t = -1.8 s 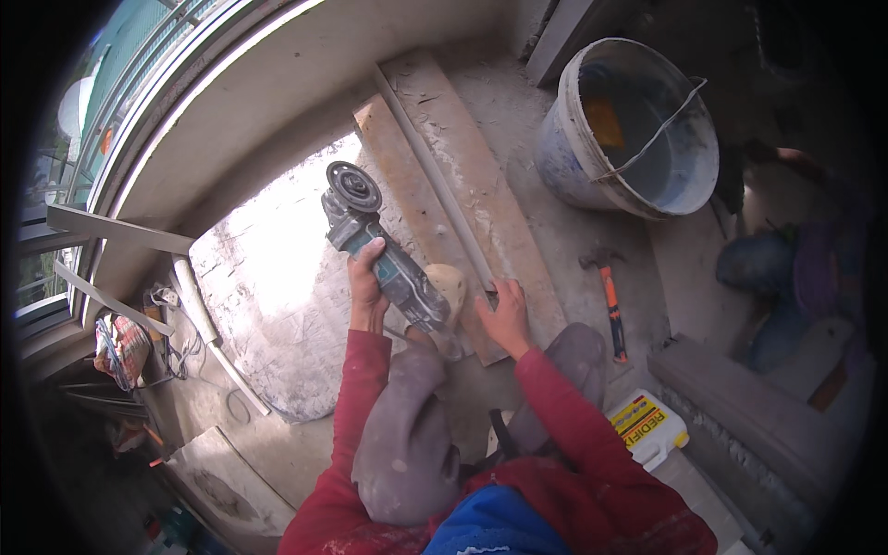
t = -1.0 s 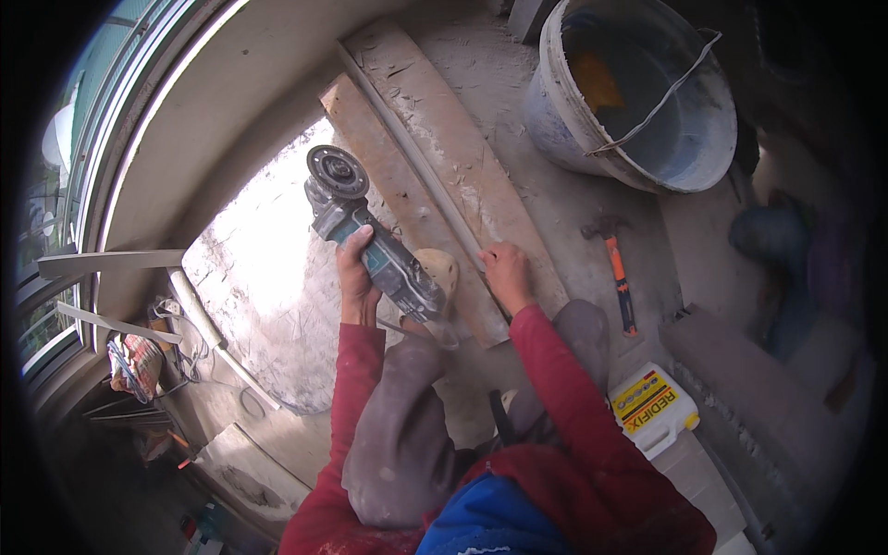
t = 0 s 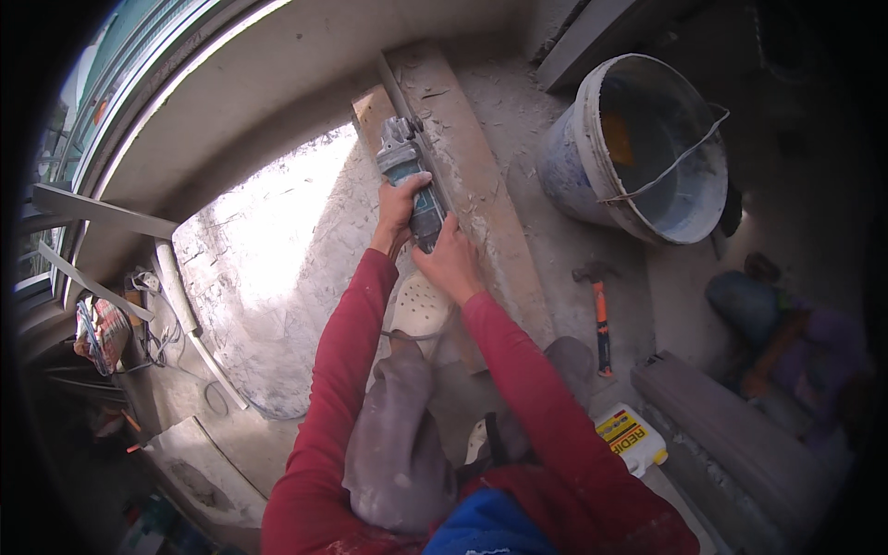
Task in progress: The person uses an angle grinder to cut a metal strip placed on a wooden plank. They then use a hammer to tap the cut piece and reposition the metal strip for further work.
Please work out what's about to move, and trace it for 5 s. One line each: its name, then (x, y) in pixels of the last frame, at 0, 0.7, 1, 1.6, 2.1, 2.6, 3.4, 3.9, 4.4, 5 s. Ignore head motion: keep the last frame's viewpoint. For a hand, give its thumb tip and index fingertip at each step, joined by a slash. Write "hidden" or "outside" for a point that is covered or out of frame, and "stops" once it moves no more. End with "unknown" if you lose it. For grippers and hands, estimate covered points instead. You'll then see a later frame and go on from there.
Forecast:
angle grinder: (409, 180) (407, 168) (405, 168) (403, 166) (386, 178) (372, 192) (381, 192) (373, 197) (341, 216) (343, 216)
long grey strip: (434, 164) (434, 164) (434, 164) (434, 164) (425, 163) (423, 165) (426, 169) (430, 181) (429, 173) (429, 173)
left hand: (426, 176)/(423, 173) (422, 162)/(418, 161) (422, 162)/(416, 160) (418, 160)/(413, 158) (397, 164)/(395, 158) (381, 184)/(380, 178) (386, 183)/(386, 179) (376, 185)/(379, 182) (338, 203)/(347, 199) (337, 201)/(350, 199)
right hand: (418, 248)/(449, 221) (411, 231)/(441, 207) (410, 230)/(440, 209) (408, 229)/(436, 205) (446, 231)/(456, 221) (455, 235)/(459, 235) (455, 234)/(455, 234) (467, 270)/(472, 257) (411, 246)/(416, 219) (422, 248)/(422, 228)

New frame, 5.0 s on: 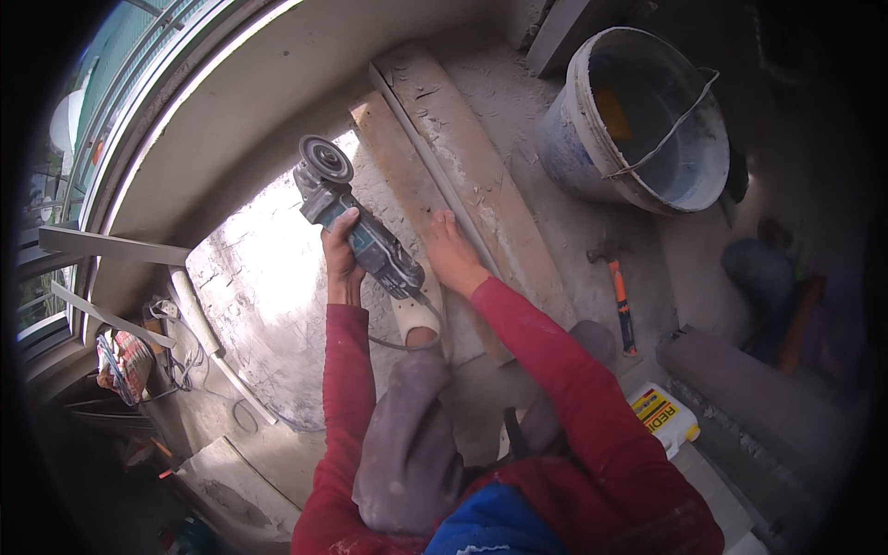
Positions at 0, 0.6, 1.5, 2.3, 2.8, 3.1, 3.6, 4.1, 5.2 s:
angle grinder: (357, 225) (355, 231) (368, 238) (410, 201) (416, 179) (413, 178) (413, 177) (411, 177) (406, 176)
left hand: (349, 211)/(362, 208) (346, 219)/(359, 216) (365, 228)/(372, 224) (426, 199)/(422, 195) (430, 173)/(424, 170) (428, 172)/(425, 171) (428, 171)/(423, 170) (427, 169)/(424, 170) (420, 171)/(418, 169)
right hand: (439, 250)/(437, 231) (441, 251)/(437, 220) (456, 269)/(452, 249) (427, 268)/(456, 225) (431, 242)/(458, 213) (426, 238)/(454, 209) stops

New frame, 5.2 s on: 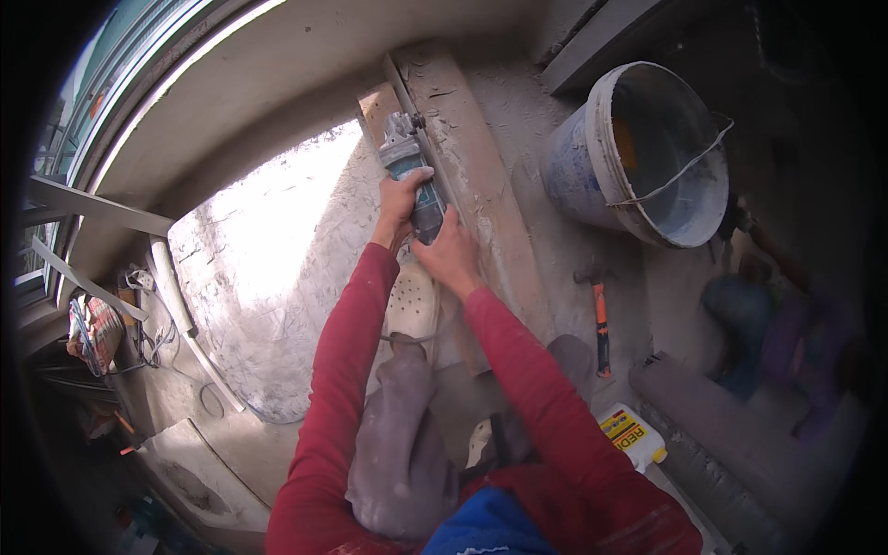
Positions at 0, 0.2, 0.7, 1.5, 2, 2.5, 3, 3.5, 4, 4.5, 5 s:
angle grinder: (412, 175) (412, 177) (390, 215) (408, 241) (343, 329) (342, 371) (387, 348) (396, 350) (392, 348) (348, 349) (220, 368)
long grey strip: (438, 171) (438, 171) (442, 189) (439, 189) (445, 199) (449, 210) (445, 203) (446, 193) stops
left hand: (428, 171)/(425, 170) (422, 171)/(417, 163) (360, 197)/(374, 194) (358, 221)/(369, 214) (276, 273)/(289, 261) (278, 302)/(293, 292) (317, 278)/(331, 270) (324, 281)/(339, 275) (328, 279)/(341, 275) (307, 289)/(320, 269) (287, 264)/(274, 267)
right hand: (418, 242)/(449, 211) (408, 240)/(452, 193) (472, 264)/(480, 259) (463, 262)/(469, 258) (506, 276)/(510, 276) (479, 283)/(485, 279) (476, 284)/(485, 275) (472, 286)/(486, 277) (473, 287)/(488, 278) (444, 306)/(458, 266) (329, 325)/(315, 286)

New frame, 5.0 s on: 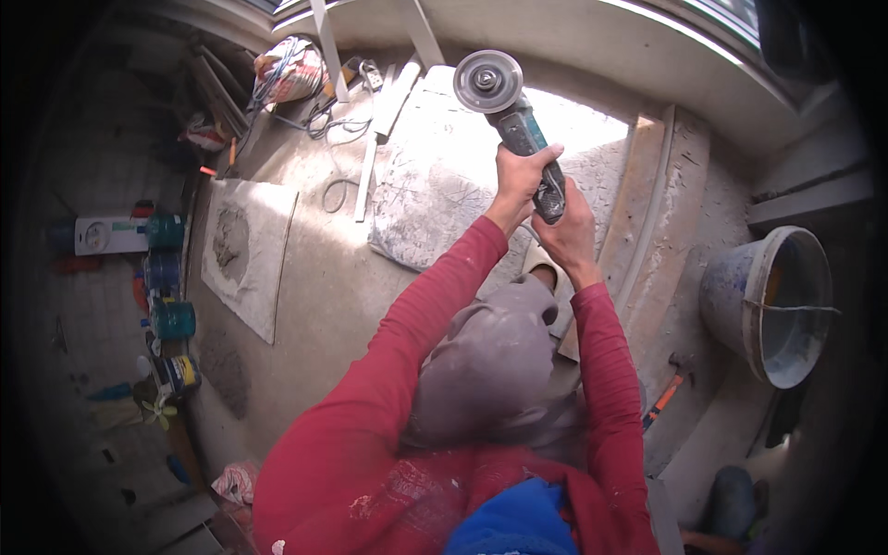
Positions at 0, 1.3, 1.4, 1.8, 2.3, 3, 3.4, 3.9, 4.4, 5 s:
angle grinder: (518, 132) (354, 292) (352, 290) (363, 276) stops
long grey strip: (649, 222) (649, 222) (650, 219) (652, 201) (641, 180) (524, 132) (452, 154) (427, 138) (425, 135) (445, 145)
left hand: (557, 149)/(543, 144) (387, 302)/(379, 306) (386, 307)/(370, 307) (526, 222)/(520, 184) (636, 248)/(637, 233) (528, 146)/(528, 148) (460, 162)/(455, 160) (426, 178)/(398, 167) (422, 182)/(390, 171) (488, 169)/(461, 144)
right hand: (537, 210)/(556, 179) (618, 306)/(635, 301) (620, 286)/(637, 285) (625, 249)/(630, 253) (615, 300)/(619, 303) (572, 239)/(584, 230) (585, 259)/(594, 252) (590, 269)/(598, 262) (608, 280)/(616, 277) (634, 417)/(643, 423)

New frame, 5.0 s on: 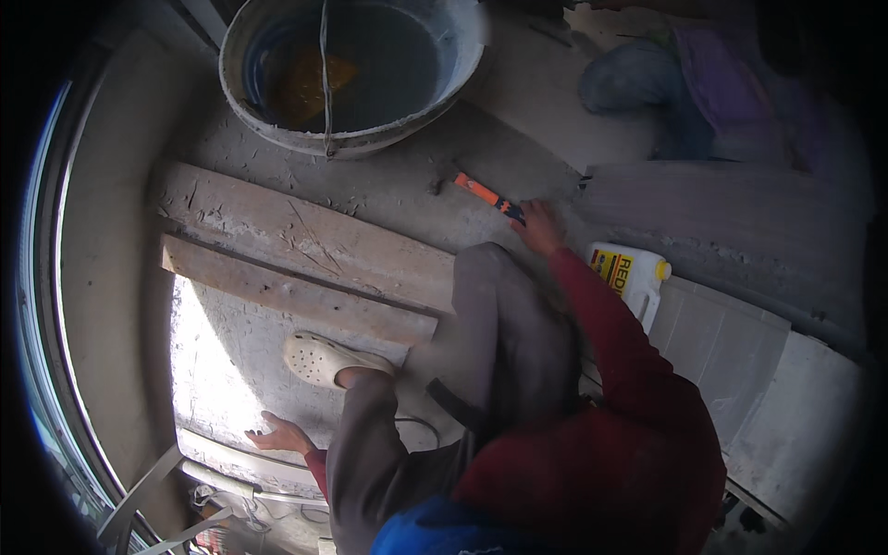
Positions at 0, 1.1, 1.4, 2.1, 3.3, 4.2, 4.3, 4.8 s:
orange-handled claw hammer: (483, 193) (462, 208) (443, 219) (484, 193) (186, 314) (315, 275) (332, 280) (343, 289)
small metal nail: hidden (338, 298) (329, 300) (266, 291) (216, 252) (288, 290) (298, 296) (300, 295)
left hand: (261, 412)/(245, 434) (343, 307)/(335, 289) (321, 300)/(330, 295) (267, 292)/(264, 288) (225, 260)/(212, 252) (290, 294)/(283, 290) (306, 300)/(297, 295) (305, 299)/(298, 294)
right hand: (511, 218)/(520, 203) (490, 242)/(491, 237) (354, 295)/(353, 284) (500, 222)/(512, 213) (251, 292)/(267, 283) (359, 269)/(378, 279) (377, 275)/(393, 288) (381, 284)/(397, 288)

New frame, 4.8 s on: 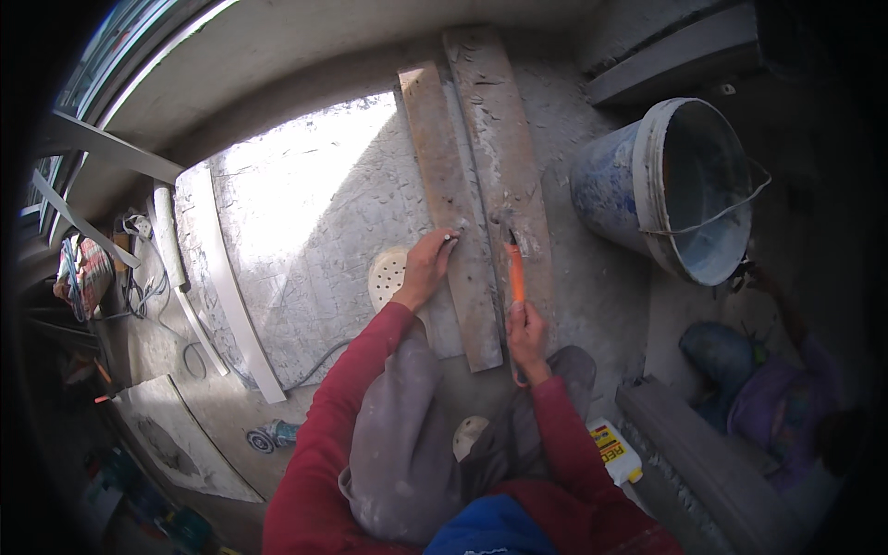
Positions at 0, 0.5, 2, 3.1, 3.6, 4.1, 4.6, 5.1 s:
orange-handled claw hammer: (518, 282) (515, 281) (497, 198) (477, 140) (512, 171) (518, 243) (555, 230) (565, 235)
small metal nail: (452, 236) (453, 239) (435, 106) (432, 112) (437, 106) (437, 106) (437, 106) hidden
left hand: (452, 243)/(453, 234) (452, 245)/(453, 236) (433, 118)/(437, 108) (432, 125)/(433, 111) (451, 143)/(412, 117) (472, 179)/(419, 151) (443, 179)/(386, 160) (268, 287)/(229, 294)
right hand: (514, 304)/(511, 317) (513, 305)/(509, 318) (499, 231)/(494, 240) (485, 178)/(489, 199) (515, 205)/(510, 229) (513, 271)/(507, 286) (557, 255)/(559, 264) (568, 254)/(576, 263)

